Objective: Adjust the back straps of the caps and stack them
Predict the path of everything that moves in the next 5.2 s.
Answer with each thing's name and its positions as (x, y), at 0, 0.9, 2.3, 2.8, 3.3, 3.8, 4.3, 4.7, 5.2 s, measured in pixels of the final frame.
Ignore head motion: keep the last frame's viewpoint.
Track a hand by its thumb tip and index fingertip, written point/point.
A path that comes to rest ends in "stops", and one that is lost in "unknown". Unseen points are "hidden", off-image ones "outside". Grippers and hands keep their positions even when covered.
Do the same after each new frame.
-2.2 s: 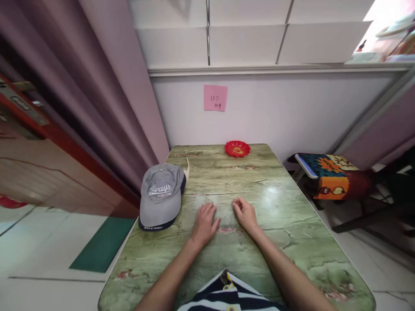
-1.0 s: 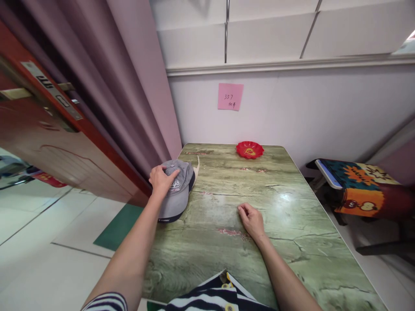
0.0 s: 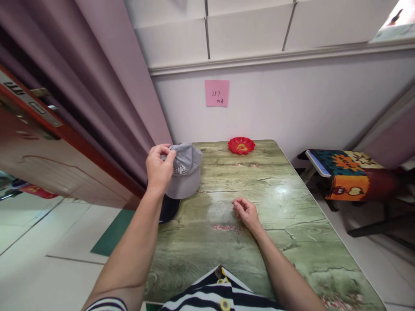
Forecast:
gray baseball cap: (184, 170) (230, 199) (227, 197) (229, 198) (228, 197) (227, 198) (227, 195) (227, 195) (225, 191)
left hand: (174, 152)/(172, 156) (209, 189)/(207, 194) (204, 203)/(210, 198) (220, 196)/(223, 194) (220, 209)/(218, 198) (218, 207)/(218, 200) (224, 200)/(220, 198) (220, 201)/(220, 198) (218, 199)/(216, 195)
right hand: (235, 203)/(233, 205) (244, 197)/(239, 194) (254, 198)/(250, 189) (239, 190)/(235, 189) (229, 208)/(231, 203) (230, 208)/(230, 207) (232, 203)/(231, 203) (231, 203)/(231, 199) (228, 200)/(227, 198)

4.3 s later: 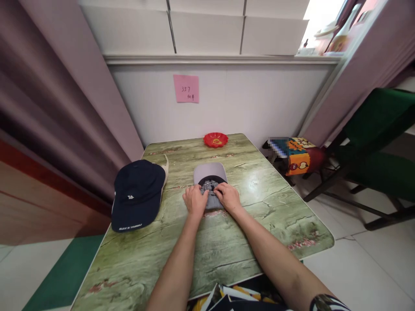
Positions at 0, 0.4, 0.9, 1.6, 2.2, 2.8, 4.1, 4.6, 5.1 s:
gray baseball cap: (209, 185) (209, 185) (206, 181) (208, 180) (207, 178) stops
left hand: (206, 190)/(202, 189) (203, 191)/(202, 189) (201, 189)/(199, 187) (202, 187)/(200, 185) (202, 179)/(199, 176) (204, 181)/(201, 177) stops
right hand: (215, 191)/(214, 192) (214, 191)/(214, 187) (210, 189)/(210, 188) (206, 184)/(207, 184) (211, 173)/(211, 175) (206, 177)/(205, 181) stops

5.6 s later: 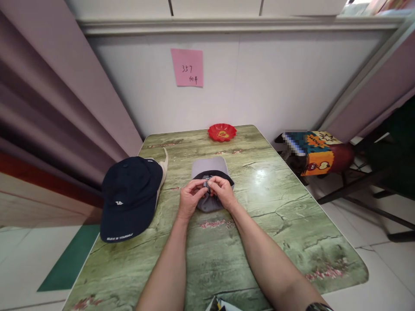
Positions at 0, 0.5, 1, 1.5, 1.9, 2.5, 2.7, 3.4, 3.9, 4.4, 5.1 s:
left hand: (207, 189)/(206, 183) (199, 184)/(198, 186) (203, 184)/(201, 187) (195, 179)/(194, 181) (201, 182)/(201, 186) (201, 181)/(201, 186) (196, 181)/(196, 185) (194, 179)/(193, 182) (194, 180)/(196, 182) (205, 185)/(205, 180) (200, 184)/(199, 185)
right hand: (208, 182)/(209, 186) (208, 182)/(208, 183) (209, 184)/(205, 181) (221, 178)/(219, 171) (207, 184)/(208, 173) (204, 185)/(202, 179) (203, 185)/(203, 178) (203, 190)/(203, 177) (203, 187)/(203, 179) (208, 186)/(203, 179) (211, 187)/(204, 175)

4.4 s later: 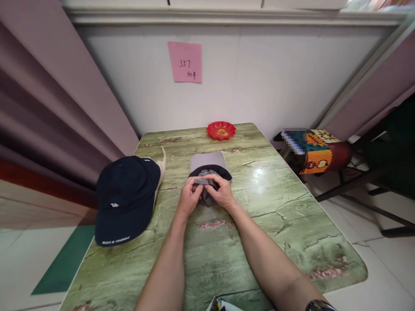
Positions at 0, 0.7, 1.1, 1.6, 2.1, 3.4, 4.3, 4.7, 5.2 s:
left hand: (204, 185)/(204, 180) (200, 184)/(198, 186) (201, 186)/(199, 190) (202, 190)/(203, 188) stops
right hand: (207, 186)/(203, 180) (210, 187)/(204, 175) (204, 184)/(200, 181) (204, 182)/(201, 184) (205, 182)/(206, 186) (207, 189)/(210, 191) (205, 187)/(208, 186) (209, 186)/(209, 187) (206, 184)/(205, 179)

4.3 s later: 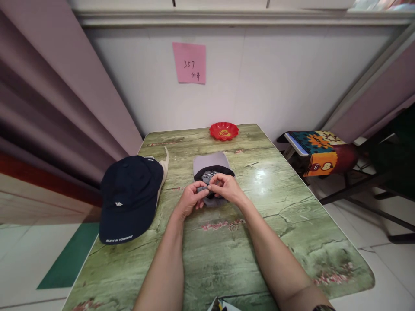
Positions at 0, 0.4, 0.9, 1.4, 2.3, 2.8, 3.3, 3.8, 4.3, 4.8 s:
left hand: (210, 190)/(207, 189) (211, 191)/(207, 189) (208, 190)/(205, 188) (205, 187)/(202, 187) (206, 183)/(203, 186) (198, 182)/(195, 185) (196, 182)/(194, 185) (205, 181)/(203, 183) (203, 182)/(203, 185) (202, 182)/(200, 187)
right hand: (208, 187)/(211, 187) (212, 186)/(212, 187) (209, 184)/(208, 180) (205, 190)/(201, 183) (207, 185)/(205, 179) (206, 185)/(205, 178) (209, 185)/(205, 177) (206, 186)/(202, 177) stops

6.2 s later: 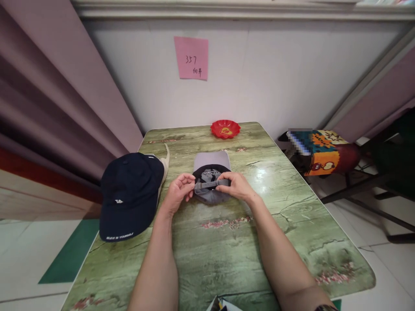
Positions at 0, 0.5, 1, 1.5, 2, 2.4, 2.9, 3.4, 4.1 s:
left hand: (196, 184)/(195, 181) (209, 187)/(208, 186) (210, 181)/(208, 188) (209, 180)/(208, 186) (215, 190)/(212, 190) (213, 185)/(210, 192) (214, 185)/(211, 187) (216, 188)/(212, 188) (210, 189)/(210, 193)
right hand: (217, 187)/(217, 183) (210, 182)/(211, 187) (210, 175)/(210, 185) (212, 175)/(212, 184) (212, 178)/(215, 187) (210, 180)/(211, 188) (215, 174)/(217, 185) (213, 178)/(215, 185) (207, 185)/(207, 193)

